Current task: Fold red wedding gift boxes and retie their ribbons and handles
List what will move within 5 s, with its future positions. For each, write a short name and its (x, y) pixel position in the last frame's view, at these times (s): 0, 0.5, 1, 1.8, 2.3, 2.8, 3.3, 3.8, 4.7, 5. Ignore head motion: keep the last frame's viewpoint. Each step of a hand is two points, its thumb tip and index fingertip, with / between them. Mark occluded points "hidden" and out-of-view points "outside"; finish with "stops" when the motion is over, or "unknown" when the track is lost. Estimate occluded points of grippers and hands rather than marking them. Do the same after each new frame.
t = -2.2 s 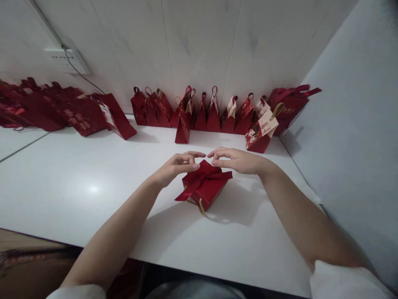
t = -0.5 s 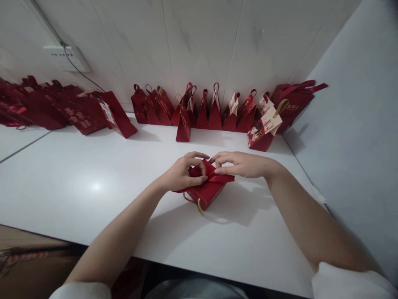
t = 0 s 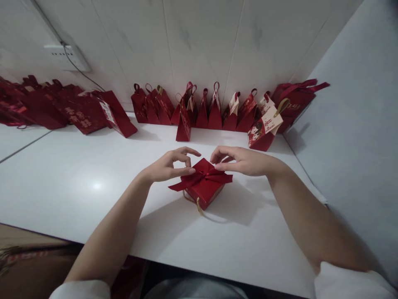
left hand: (194, 172)/(186, 175) (194, 171)/(186, 168) (197, 171)/(189, 172) (194, 165)/(178, 170) (192, 165)/(178, 171) (190, 165)/(179, 173) (193, 166)/(175, 170) (204, 162)/(197, 160) (208, 174)/(204, 173) (208, 174)/(204, 173)
right hand: (215, 167)/(213, 165) (216, 170)/(232, 173) (219, 176)/(235, 179) (217, 170)/(234, 171) (219, 169)/(235, 169) (219, 169)/(235, 168) (220, 172)/(237, 170) (216, 160)/(220, 162) (221, 170)/(227, 171) (218, 158)/(218, 157)

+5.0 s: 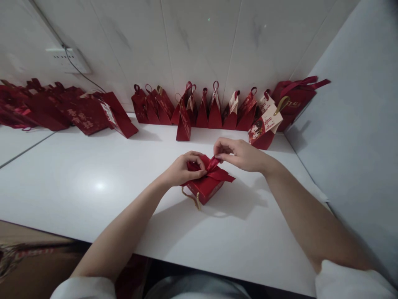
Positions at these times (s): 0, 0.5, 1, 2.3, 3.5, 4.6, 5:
small red gift box with ribbon bow and gold rope handles: (205, 180) (203, 180) (203, 172) (197, 173) stops
left hand: (207, 173)/(204, 172) (201, 166)/(199, 163) (194, 164)/(192, 166) (200, 166)/(198, 155) (186, 153)/(182, 168) (200, 170)/(193, 168) (198, 169)/(199, 148)
right hand: (217, 157)/(217, 156) (216, 152)/(211, 152) (189, 206)/(188, 196) unknown

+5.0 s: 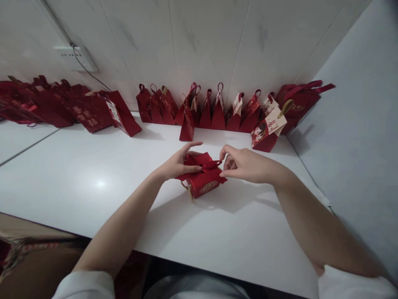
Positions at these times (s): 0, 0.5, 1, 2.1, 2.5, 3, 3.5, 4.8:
small red gift box with ribbon bow and gold rope handles: (201, 175) (204, 179) (205, 160) (199, 150) (203, 151) (205, 150) (203, 145) (203, 147)
left hand: (202, 169)/(202, 148) (200, 185)/(210, 145) (197, 181)/(199, 138) (183, 149)/(193, 153) (191, 156)/(194, 145) (194, 160)/(193, 144) (191, 152)/(184, 140) (186, 148)/(192, 146)
right hand: (222, 173)/(220, 164) (223, 196)/(206, 151) (219, 173)/(209, 134) (209, 152)/(207, 143) (216, 154)/(213, 143) (215, 158)/(214, 141) (207, 158)/(225, 139) (202, 165)/(220, 140)

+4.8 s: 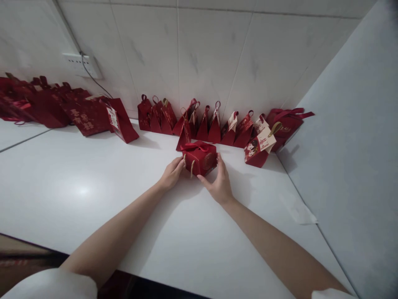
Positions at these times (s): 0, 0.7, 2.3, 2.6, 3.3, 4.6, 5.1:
small red gift box with ribbon bow and gold rope handles: (200, 159) (188, 157) (195, 166) (200, 164) (188, 167) (210, 180) (215, 184)
left hand: (184, 159)/(189, 158) (177, 152)/(187, 152) (180, 158)/(200, 179) (188, 160)/(202, 164) (181, 156)/(196, 155) (201, 185)/(201, 159) (202, 190)/(203, 173)
right hand: (199, 177)/(217, 154) (197, 181)/(201, 159) (200, 180)/(213, 156) (204, 175)/(211, 158) (199, 188)/(194, 175) unknown

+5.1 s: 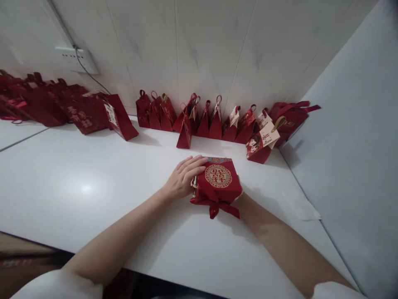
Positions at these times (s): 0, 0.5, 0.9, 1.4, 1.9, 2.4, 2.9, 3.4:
small red gift box with ribbon bow and gold rope handles: (216, 181) (210, 165) (208, 158) (216, 154) (208, 162) (207, 166) (205, 167) (181, 167)
left hand: (203, 187)/(205, 171) (205, 185)/(197, 152) (195, 167)/(195, 149) (204, 183)/(205, 153) (189, 158)/(189, 149) (189, 157)/(192, 151) (186, 154)/(187, 154) (166, 147)/(171, 149)

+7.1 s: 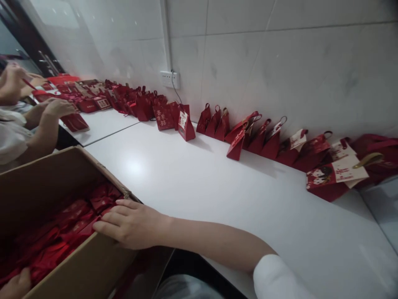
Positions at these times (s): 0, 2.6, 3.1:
large dark red gift bag with ribbon: (376, 158) outside outside
right hand: (111, 239)/(96, 226) (372, 132)/outside outside

